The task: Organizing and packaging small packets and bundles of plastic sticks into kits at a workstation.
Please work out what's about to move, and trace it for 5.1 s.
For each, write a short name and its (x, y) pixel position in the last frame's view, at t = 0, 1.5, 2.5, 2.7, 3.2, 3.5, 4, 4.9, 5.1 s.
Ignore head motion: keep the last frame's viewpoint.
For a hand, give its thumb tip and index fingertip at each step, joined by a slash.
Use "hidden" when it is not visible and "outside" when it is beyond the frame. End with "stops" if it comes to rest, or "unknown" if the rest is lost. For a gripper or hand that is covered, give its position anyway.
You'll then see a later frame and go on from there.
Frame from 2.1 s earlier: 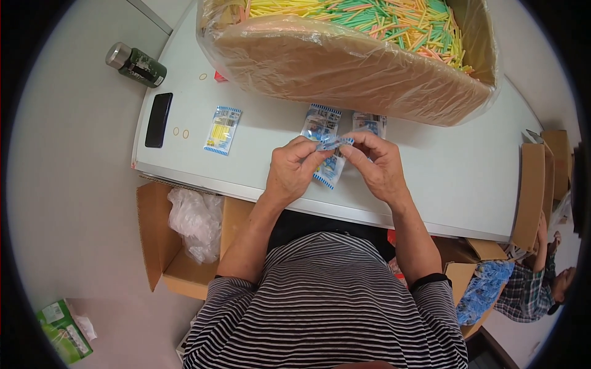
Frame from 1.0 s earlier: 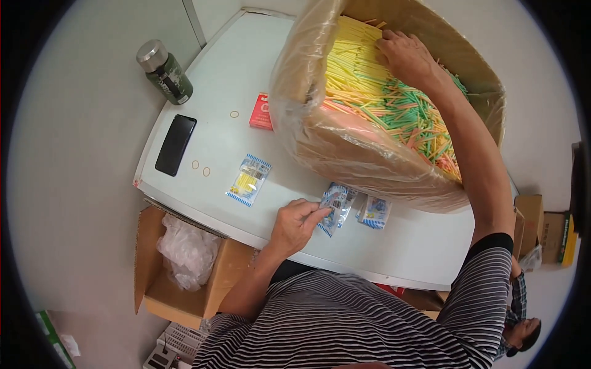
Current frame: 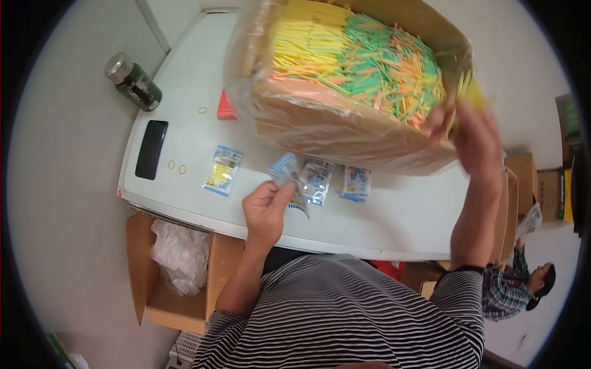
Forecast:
blue-striped clear plastic packet: (290, 184) (365, 228) (368, 224) (355, 223) (237, 175) stops
blue-striped clear plastic packet: (316, 181) (316, 181) (316, 181) (316, 181) (316, 181) (316, 181) (315, 181) (315, 187) (318, 208)
bundle of yellow plastic sticks: (469, 96) (418, 211) (372, 220) (360, 219) (285, 194) (238, 179) stops
bundle of yellow plastic sticks: hidden hidden hidden hidden hidden hidden hidden (338, 8) (411, 19)
left hand: (296, 189)/(299, 185) (358, 227)/(357, 223) (364, 230)/(363, 215) (351, 227)/(349, 214) (238, 170)/(224, 162) (309, 176)/(291, 171) (306, 177)/(301, 177) (304, 179)/(311, 181) (299, 197)/(307, 199)
right hand: (457, 101)/(432, 107) (422, 205)/(414, 200) (393, 202)/(375, 201) (377, 207)/(357, 195) (372, 210)/(367, 202) (385, 206)/(382, 198) (392, 66)/(391, 57) (358, 17)/(355, 13) (410, 35)/(402, 49)

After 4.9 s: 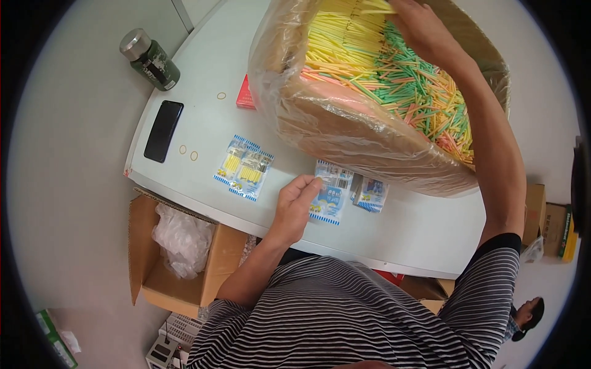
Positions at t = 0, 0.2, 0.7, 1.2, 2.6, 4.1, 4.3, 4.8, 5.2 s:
blue-striped clear plastic packet: (330, 194) (331, 219) (392, 222) (350, 199) (371, 240) (266, 172) stops
bundle of yellow plastic sticks: (378, 7) (456, 34) (361, 252) (419, 209) (396, 222) hidden (265, 175) stops
left hand: (319, 183)/(326, 185) (312, 203)/(321, 206) (386, 205)/(385, 207) (338, 185)/(341, 186) (365, 235)/(366, 229) (295, 179)/(280, 167) (328, 186)/(309, 176) (328, 190)/(310, 178) (328, 193)/(313, 178)
right hand: (397, 20)/(395, 16) (454, 53)/(443, 65) (371, 225)/(356, 240) (409, 209)/(405, 203) (415, 223)/(404, 218) (454, 179)/(456, 168) (401, 41)/(406, 43) (366, 32)/(370, 26) (426, 2)/(417, 12)

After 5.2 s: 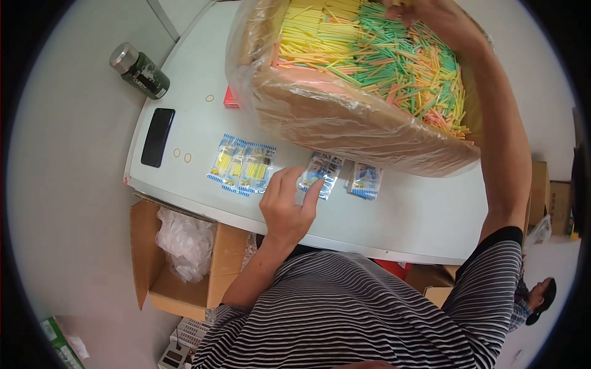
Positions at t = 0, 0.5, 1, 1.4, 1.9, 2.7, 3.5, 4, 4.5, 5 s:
blue-striped clear plastic packet: (321, 174) (321, 174) (318, 174) (316, 175) (319, 184) (350, 207) (355, 225) (355, 223) (355, 220) (266, 170)
bundle of yellow plastic sticks: (399, 5) (370, 242) (413, 185) (409, 189) (416, 203) (396, 198) (403, 195) (383, 205) (360, 211) (316, 195)
left hand: (317, 184)/(300, 169) (391, 228)/(394, 208) (319, 173)/(300, 160) (314, 171)/(299, 165) (315, 182)/(313, 177) (350, 209)/(350, 201) (354, 220)/(349, 225) (358, 222)/(357, 215) (354, 219)/(351, 206) (272, 169)/(261, 164)
right hand: outside (368, 233)/(357, 244) (408, 184)/(403, 179) (407, 184)/(402, 180) (420, 197)/(413, 191) (404, 191)/(394, 188) (412, 190)/(402, 185) (392, 199)/(376, 202) (381, 189)/(356, 185) (367, 210)/(362, 199)

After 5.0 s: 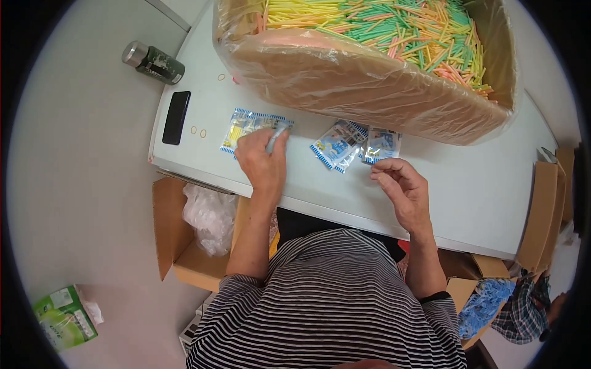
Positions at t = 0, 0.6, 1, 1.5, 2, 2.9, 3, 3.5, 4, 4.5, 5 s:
blue-striped clear plastic packet: (336, 144) (338, 136) (339, 138) (336, 137) (332, 138) (363, 144) (359, 149) (368, 176) (374, 185) (374, 182) (369, 179)
bundle of yellow plastic sticks: (327, 162) (272, 143) stops
bundle of yellow plastic sticks: hidden hidden hidden hidden outside (429, 167) (441, 158) (450, 170) (435, 165) (427, 163) (412, 164)
left hand: (285, 137)/(274, 133) (339, 139)/(327, 130) (341, 140)/(336, 139) (341, 141)/(336, 128) (337, 142)/(332, 132) (356, 135)/(359, 137) (355, 138)/(357, 138) (367, 169)/(365, 173) (371, 180)/(370, 180) (371, 179)/(371, 175) (372, 177)/(373, 171)
right hand: (382, 180)/(377, 167) (431, 169)/(427, 156) outside outside outside (425, 167)/(417, 165) (435, 157)/(430, 152) (460, 164)/(453, 156) (447, 160)/(440, 150) (440, 157)/(431, 148) (424, 159)/(414, 149)

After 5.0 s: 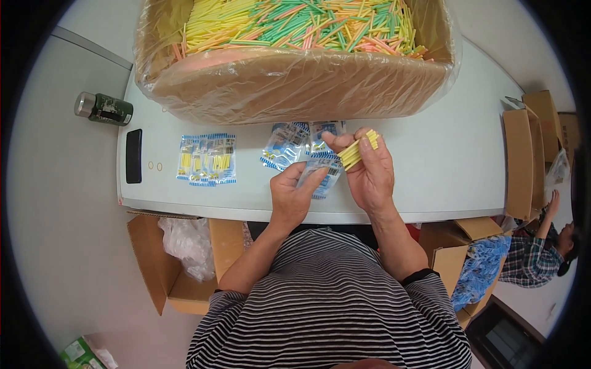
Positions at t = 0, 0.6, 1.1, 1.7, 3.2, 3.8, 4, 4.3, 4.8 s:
blue-striped clear plastic packet: (321, 174) (330, 190) (334, 187) (337, 192) (235, 160) stops
bundle of yellow plastic sticks: (358, 149) (365, 146) (368, 147) (370, 148) (237, 162) (230, 160) stops
left hand: (322, 172)/(323, 166) (328, 181)/(331, 181) (332, 180)/(332, 175) (331, 187)/(334, 185) (229, 151)/(224, 148) (283, 151)/(264, 143) (289, 147)/(273, 139) (289, 148)/(276, 145) (288, 146)/(281, 146)
right hand: (368, 141)/(355, 134) (378, 137)/(364, 130) (380, 138)/(368, 131) (381, 140)/(368, 134) (392, 145)/(392, 129) (434, 133)/(428, 128) (466, 134)/(460, 125) outside outside

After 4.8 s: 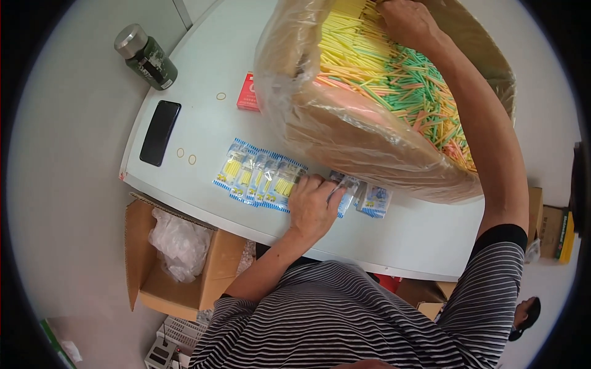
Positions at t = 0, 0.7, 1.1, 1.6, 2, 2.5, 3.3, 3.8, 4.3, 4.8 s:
blue-striped clear plastic packet: (340, 192) (343, 193) (352, 206) (378, 211) (360, 208) (369, 233) (372, 249) (374, 247) (372, 245) (318, 199)
bundle of yellow plastic sticks: hidden (437, 18) (451, 235) (386, 239) (408, 213) (422, 224) (418, 230) (406, 231) (373, 245) hidden
left hand: (343, 192)/(335, 189) (342, 196)/(335, 194) (346, 203)/(350, 205) (372, 206)/(374, 206) (356, 196)/(359, 193) (369, 230)/(365, 231) (374, 242)/(371, 246) (374, 241)/(371, 243) (372, 240)/(373, 232) (324, 193)/(318, 187)
right hand: (393, 25)/(399, 25) (432, 7)/(426, 14) (453, 234)/(438, 236) (382, 238)/(369, 236) (405, 210)/(403, 205) (433, 218)/(427, 214) (431, 224)/(421, 219) (413, 226)/(403, 223) (394, 225)/(373, 212) (402, 218)/(393, 208)

